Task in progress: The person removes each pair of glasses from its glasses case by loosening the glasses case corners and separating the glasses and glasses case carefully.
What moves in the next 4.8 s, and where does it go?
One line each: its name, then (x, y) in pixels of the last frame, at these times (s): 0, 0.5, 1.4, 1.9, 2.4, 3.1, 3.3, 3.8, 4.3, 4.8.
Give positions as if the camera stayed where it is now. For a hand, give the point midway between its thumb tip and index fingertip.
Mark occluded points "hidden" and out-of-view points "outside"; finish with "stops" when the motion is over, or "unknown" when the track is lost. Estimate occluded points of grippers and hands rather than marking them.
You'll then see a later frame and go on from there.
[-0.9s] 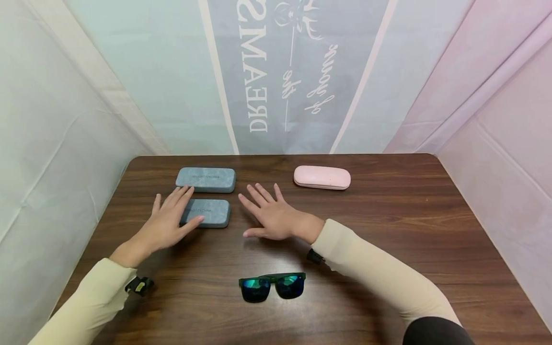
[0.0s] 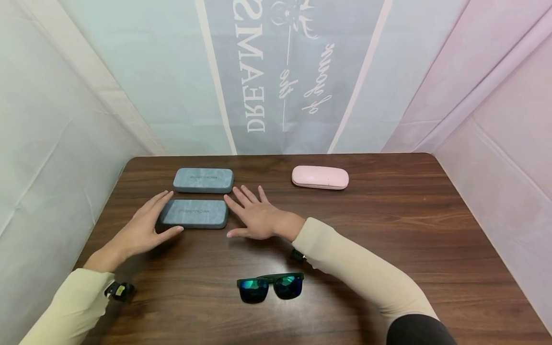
blue glasses case: (194, 214) (194, 214) (195, 213) (195, 214) (195, 214) (197, 215) (199, 215) (208, 213) (220, 212) (235, 210)
left hand: (178, 211) (180, 211) (187, 212) (187, 212) (186, 213) (188, 214) (190, 214) (198, 212) (210, 211) (225, 210)
right hand: (228, 216) (220, 216) (210, 217) (211, 215) (211, 215) (213, 215) (216, 215) (223, 213) (236, 212) (251, 210)

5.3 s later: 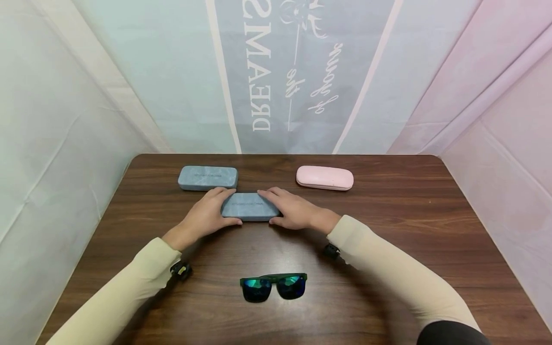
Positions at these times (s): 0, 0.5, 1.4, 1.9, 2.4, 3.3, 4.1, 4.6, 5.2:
blue glasses case: (251, 207) (262, 206) (275, 204) stops
left hand: (241, 207) (253, 205) (266, 203) (263, 204) stops
right hand: (266, 207) (278, 206) (290, 204) (290, 204) (288, 205) (288, 204) (289, 202) (290, 199) (289, 197)

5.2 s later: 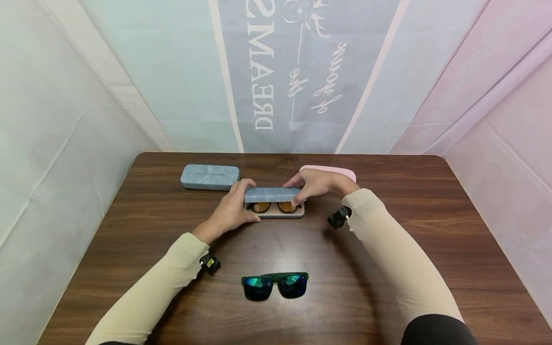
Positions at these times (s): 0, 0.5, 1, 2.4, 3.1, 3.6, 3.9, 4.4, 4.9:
right hand: (291, 197) (290, 195) (293, 187) (293, 185) (293, 187) (295, 187) (296, 188) stops

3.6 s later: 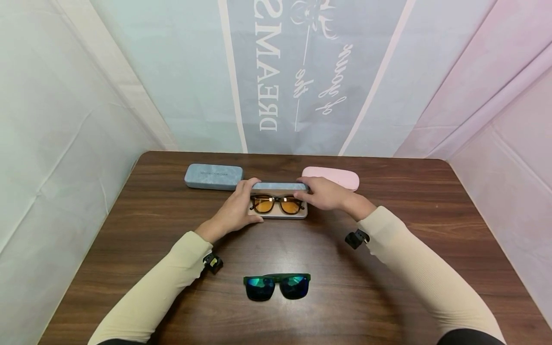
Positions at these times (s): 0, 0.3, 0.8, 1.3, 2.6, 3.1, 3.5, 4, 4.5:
right hand: (299, 187) (300, 188) (301, 190) (304, 190) (308, 198) (306, 206) (303, 211) unknown

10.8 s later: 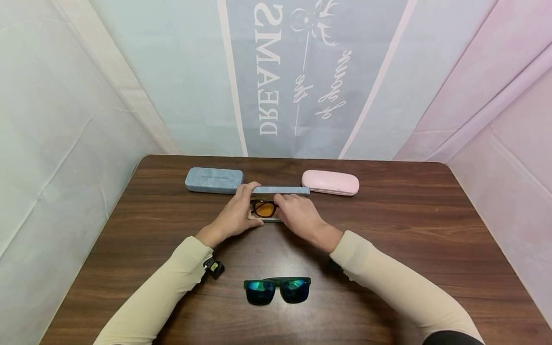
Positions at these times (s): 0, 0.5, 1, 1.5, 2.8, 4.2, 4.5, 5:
amber-lens glasses: (278, 208) (280, 208) (282, 210) (285, 215) (293, 226) (312, 246) (317, 251) (325, 258)
right hand: (281, 209) (284, 207) (285, 209) (288, 214) (299, 226) (320, 246) (324, 250) (333, 258)

